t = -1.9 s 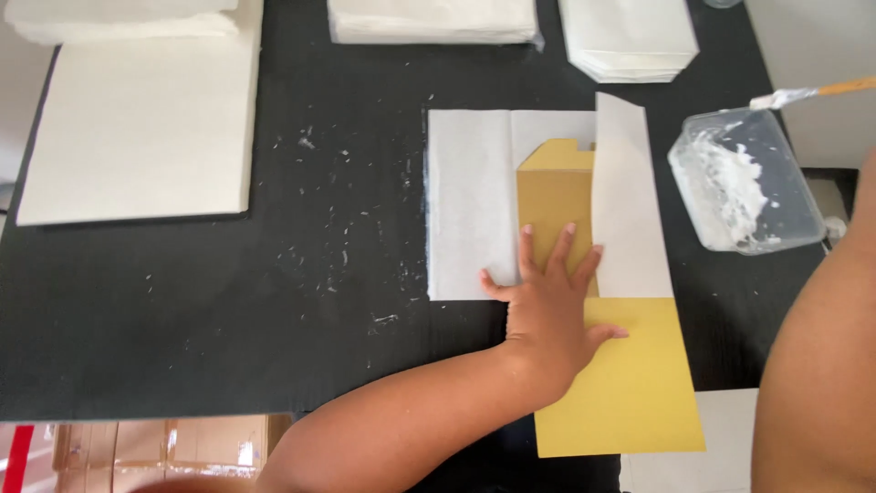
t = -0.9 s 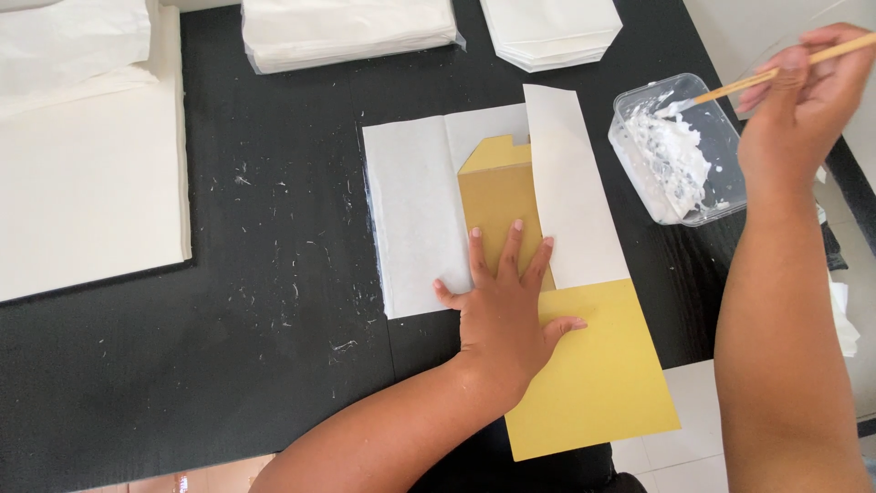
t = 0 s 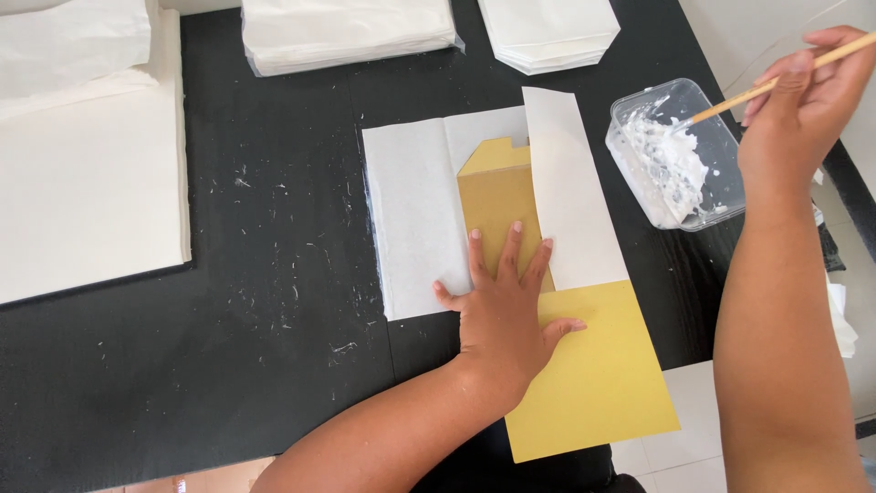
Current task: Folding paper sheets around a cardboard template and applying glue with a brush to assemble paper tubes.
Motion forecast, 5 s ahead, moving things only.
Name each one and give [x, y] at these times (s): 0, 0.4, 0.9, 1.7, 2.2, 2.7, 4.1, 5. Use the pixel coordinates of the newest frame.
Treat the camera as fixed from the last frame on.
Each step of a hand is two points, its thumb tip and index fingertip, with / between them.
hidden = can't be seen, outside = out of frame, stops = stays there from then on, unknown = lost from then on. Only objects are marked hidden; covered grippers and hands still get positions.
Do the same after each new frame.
wooden-handled glue brush: [788, 75] [791, 75] [788, 79] [471, 72] [425, 80] [429, 73] [436, 64] [435, 62]
right hand: [810, 48]/[804, 44] [809, 44]/[808, 52] [810, 55]/[807, 57] [468, 49]/[481, 48] [409, 76]/[414, 71] [410, 76]/[423, 67] [416, 65]/[427, 61] [410, 65]/[420, 60]

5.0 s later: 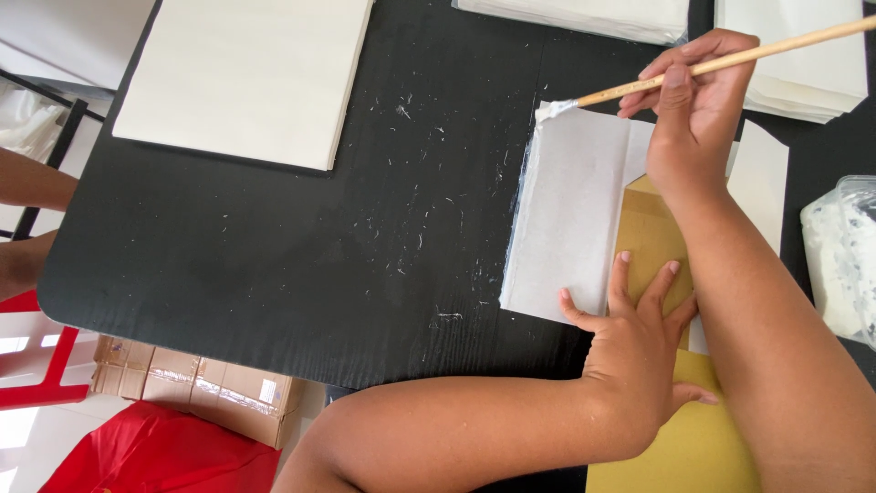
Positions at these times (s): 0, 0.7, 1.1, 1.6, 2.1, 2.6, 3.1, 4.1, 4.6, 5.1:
wooden-handled glue brush: [709, 66] [709, 69] [711, 62] [719, 62] [720, 70] [728, 79] [729, 76] [719, 64] [711, 72] [697, 86]
right hand: [679, 59]/[687, 57] [679, 65]/[687, 60] [679, 57]/[688, 54] [680, 60]/[690, 56] [671, 68]/[682, 64] [665, 75]/[672, 68] [686, 69]/[698, 63] [687, 58]/[694, 57] [673, 74]/[680, 72] [670, 86]/[677, 79]

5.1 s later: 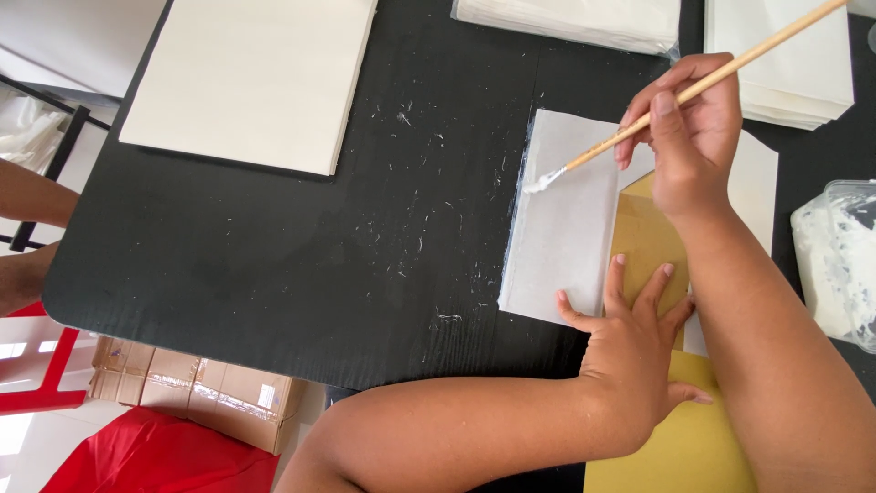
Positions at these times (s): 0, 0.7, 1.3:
wooden-handled glue brush: [686, 95] [662, 107] [661, 111]
right hand: [660, 94]/[667, 88] [637, 115]/[636, 104] [595, 166]/[584, 161]

